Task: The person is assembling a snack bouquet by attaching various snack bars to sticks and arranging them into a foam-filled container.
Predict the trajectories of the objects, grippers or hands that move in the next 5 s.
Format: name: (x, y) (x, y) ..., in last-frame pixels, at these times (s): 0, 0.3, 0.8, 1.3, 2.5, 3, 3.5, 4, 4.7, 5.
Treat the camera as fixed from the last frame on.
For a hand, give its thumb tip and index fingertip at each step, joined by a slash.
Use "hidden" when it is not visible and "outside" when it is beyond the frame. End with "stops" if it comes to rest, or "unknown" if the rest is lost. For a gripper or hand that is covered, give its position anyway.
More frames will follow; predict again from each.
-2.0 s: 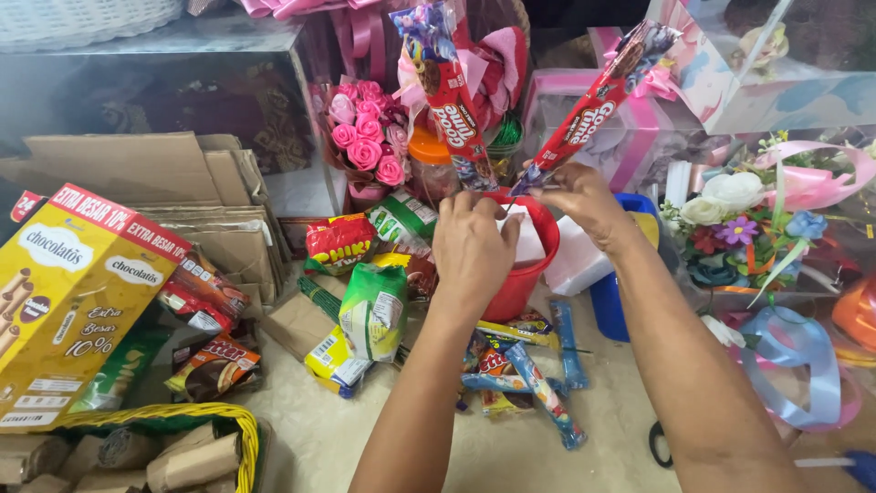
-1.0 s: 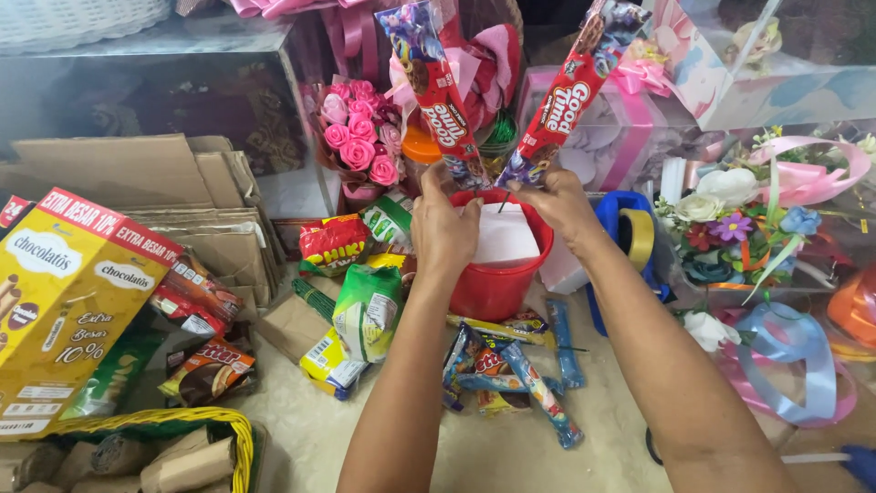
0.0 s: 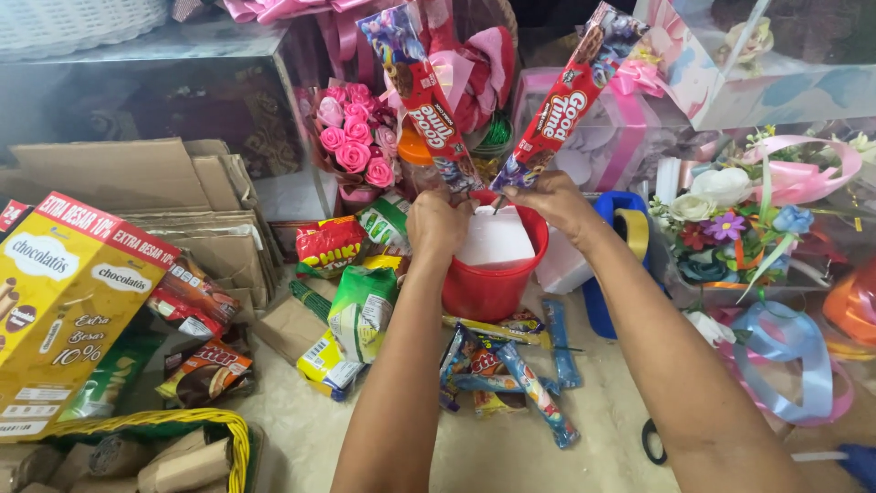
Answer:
red Good Time cookie pack on a stick: (424, 104) (427, 103) (430, 107) (426, 111) (425, 111) (435, 132) stops
blue vanilla snack bar: (454, 359) (454, 359) (454, 359) (454, 359) (454, 359) (454, 359) (457, 348) (442, 347) (503, 332) (514, 343)
blue jelly stick with colorful print: (537, 394) (537, 394) (537, 394) (537, 394) (537, 394) (537, 394) (521, 386) (536, 377) (549, 372) (555, 370)
blue jelly stick: (500, 383) (500, 383) (500, 383) (500, 383) (500, 383) (500, 383) (500, 383) (514, 391) (535, 393) (535, 393)
left hand: (472, 205)/(458, 202) (471, 206)/(456, 204) (468, 207)/(453, 202) (468, 203)/(454, 201) (479, 214)/(444, 183) (458, 251)/(429, 200) (452, 373)/(446, 338) (427, 361)/(431, 323) (486, 369)/(501, 357) (487, 368)/(475, 331)
right hand: (491, 189)/(504, 204) (491, 189)/(503, 196) (495, 193)/(498, 190) (491, 197)/(497, 195) (516, 203)/(518, 162) (601, 265)/(582, 221) (527, 425)/(509, 372) (563, 405)/(529, 362) (512, 336)/(499, 340) (517, 330)/(505, 303)

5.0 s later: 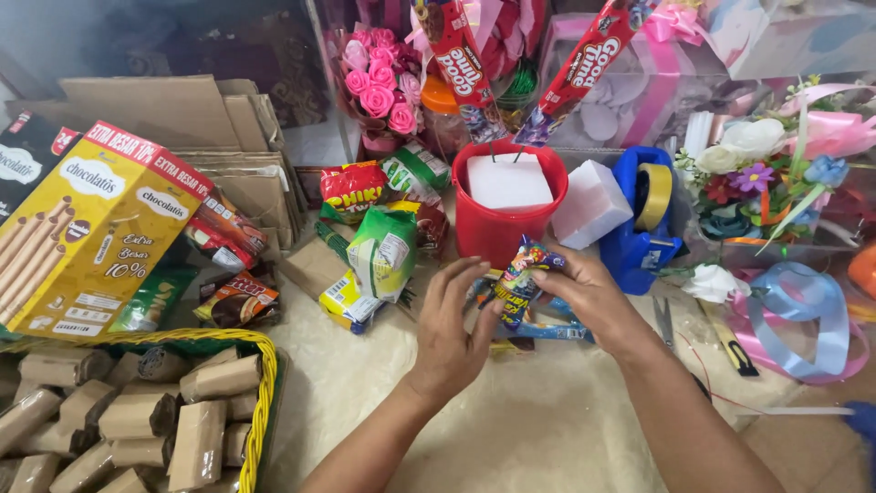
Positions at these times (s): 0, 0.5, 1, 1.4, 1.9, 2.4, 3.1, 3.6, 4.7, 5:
blue vanilla snack bar: (524, 281) (523, 110) (530, 18) (528, 27) (524, 26) (522, 27) (519, 28) (518, 28) (536, 8) (522, 9)
left hand: (497, 298)/(487, 264) (519, 151)/(511, 145) (525, 68)/(523, 57) (521, 75)/(521, 67) (515, 76)/(513, 65) (514, 76)/(511, 66) (512, 76)/(509, 67) (512, 76)/(508, 67) (487, 26)/outside outside
right hand: (528, 270)/(518, 247) (574, 244)/(552, 227) (576, 249)/(551, 236) (575, 248)/(550, 236) (573, 250)/(547, 238) (569, 252)/(544, 240) (567, 251)/(541, 242) (564, 251)/(540, 241) (568, 251)/(543, 245) (575, 249)/(549, 242)

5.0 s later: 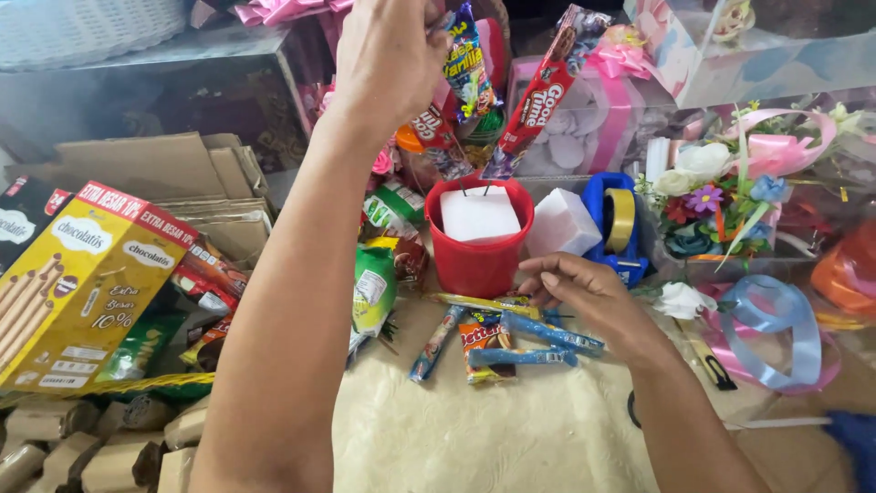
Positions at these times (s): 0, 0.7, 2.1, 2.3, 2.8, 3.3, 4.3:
blue vanilla snack bar: (465, 66) (476, 198) (444, 377) stops
white and gold Chocolatos wafer stick: (489, 304) (489, 304) (487, 192) (495, 133) (495, 132) (490, 107) (477, 96)
left hand: (436, 32)/(432, 20) (475, 154)/(508, 136) (491, 209)/(485, 204) (495, 161)/(491, 144) (439, 138)/(426, 116) (485, 181)/(479, 164) (487, 180)/(476, 174)
right hand: (541, 276)/(519, 270) (528, 279)/(518, 266) (496, 256)/(494, 248) (482, 206)/(489, 206) (565, 152)/(549, 128) (513, 51)/(483, 26) (547, 178)/(531, 156)

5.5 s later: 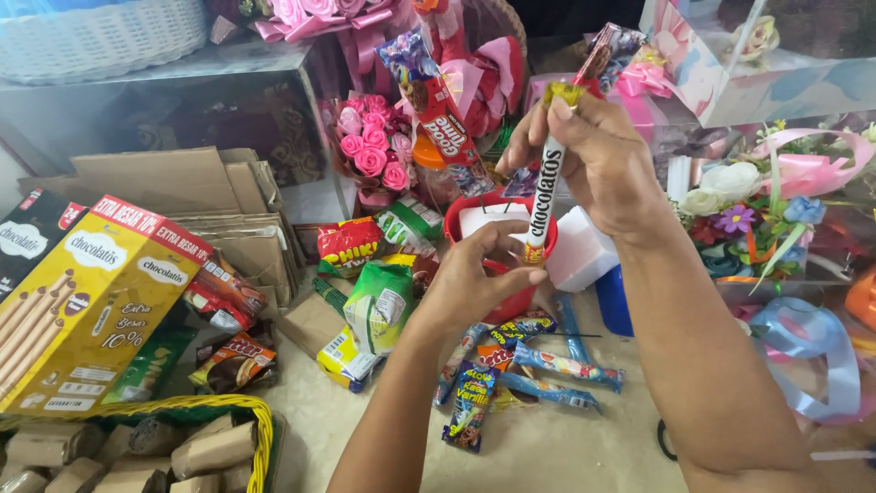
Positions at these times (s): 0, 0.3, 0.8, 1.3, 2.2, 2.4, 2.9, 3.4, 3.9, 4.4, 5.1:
white and gold Chocolatos wafer stick: (547, 178) (566, 251) (511, 332) (526, 314) (531, 296) (528, 297) (521, 289) (494, 242) (465, 215) (460, 199) (474, 205)
left hand: (541, 272)/(530, 227) (531, 233)/(525, 171) (489, 236)/(523, 232) (495, 253)/(540, 234) (482, 231)/(540, 212) (498, 238)/(535, 235) (513, 235)/(524, 261) (523, 246)/(534, 257) (497, 227)/(504, 208) (500, 233)/(503, 224) (511, 248)/(505, 224)
right hand: (550, 106)/(533, 145) (549, 159)/(537, 204) (522, 258)/(483, 296) (519, 281)/(489, 280) (529, 269)/(500, 272) (522, 270)/(494, 272) (512, 277)/(492, 273) (506, 282)/(496, 294) (500, 285)/(504, 298) (498, 285)/(497, 294) (505, 301)/(517, 315)

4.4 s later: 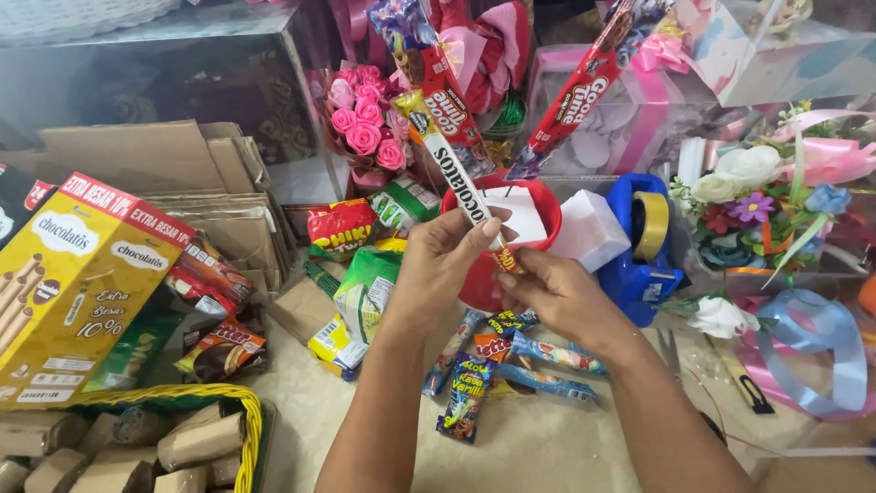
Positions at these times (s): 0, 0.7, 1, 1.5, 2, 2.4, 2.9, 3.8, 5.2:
white and gold Chocolatos wafer stick: (457, 183) (474, 191) (453, 190) (485, 231) (498, 303) (481, 471) (498, 454) stops
bundle of green sticks: (322, 278) (322, 278) (322, 278) (322, 278) (322, 278) (322, 278) (321, 270) (376, 242) (451, 265)
left hand: (500, 221)/(504, 211) (511, 237)/(506, 211) (493, 239)/(488, 219) (516, 289)/(514, 263) (534, 334)/(515, 335) (295, 251)/(293, 254) (333, 276)/(277, 269) (352, 226)/(329, 225) (456, 261)/(424, 236)
right hand: (496, 276)/(495, 286) (504, 293)/(516, 307) (542, 293)/(534, 296) (566, 325)/(563, 315) (540, 354)/(515, 345) (547, 470)/(535, 466) (560, 360)/(561, 353) (574, 306)/(564, 302) (550, 301)/(551, 313)

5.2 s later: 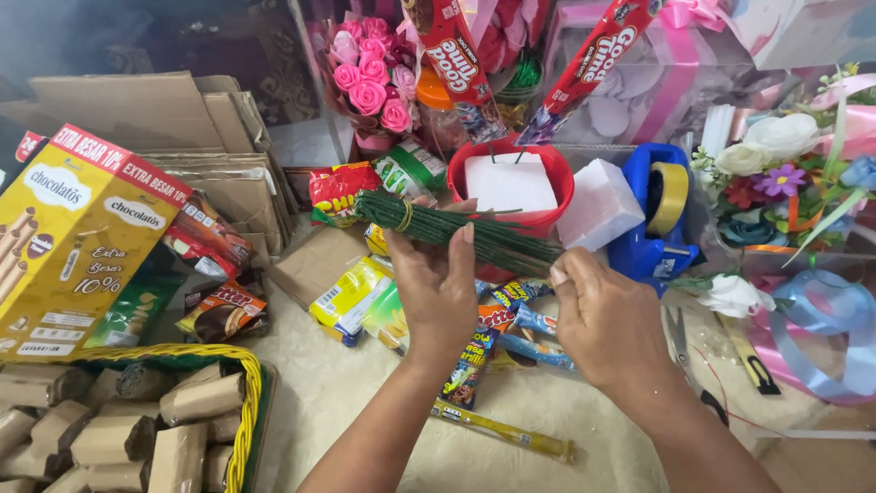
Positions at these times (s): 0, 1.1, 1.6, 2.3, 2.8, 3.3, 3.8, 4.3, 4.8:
bundle of green sticks: (458, 234) (469, 239) (498, 256) (572, 370) (544, 348) (458, 262) (460, 242) (443, 231) (444, 230)
single green stick: hidden hidden hidden (641, 227) (492, 424) stops
left hand: (464, 230)/(431, 203) (486, 245)/(458, 224) (506, 248)/(491, 224) (606, 336)/(624, 346) (571, 290)/(584, 303) (434, 211)/(449, 205) (473, 231)/(446, 191) (457, 224)/(431, 184) (455, 230)/(436, 176)
right hand: (561, 276)/(561, 288) (550, 269)/(557, 281) (578, 261)/(569, 249) (648, 209)/(628, 187) (580, 230)/(546, 228) (549, 276)/(540, 277) (537, 292)/(562, 320) (560, 279)/(556, 298) (544, 299)/(563, 320)

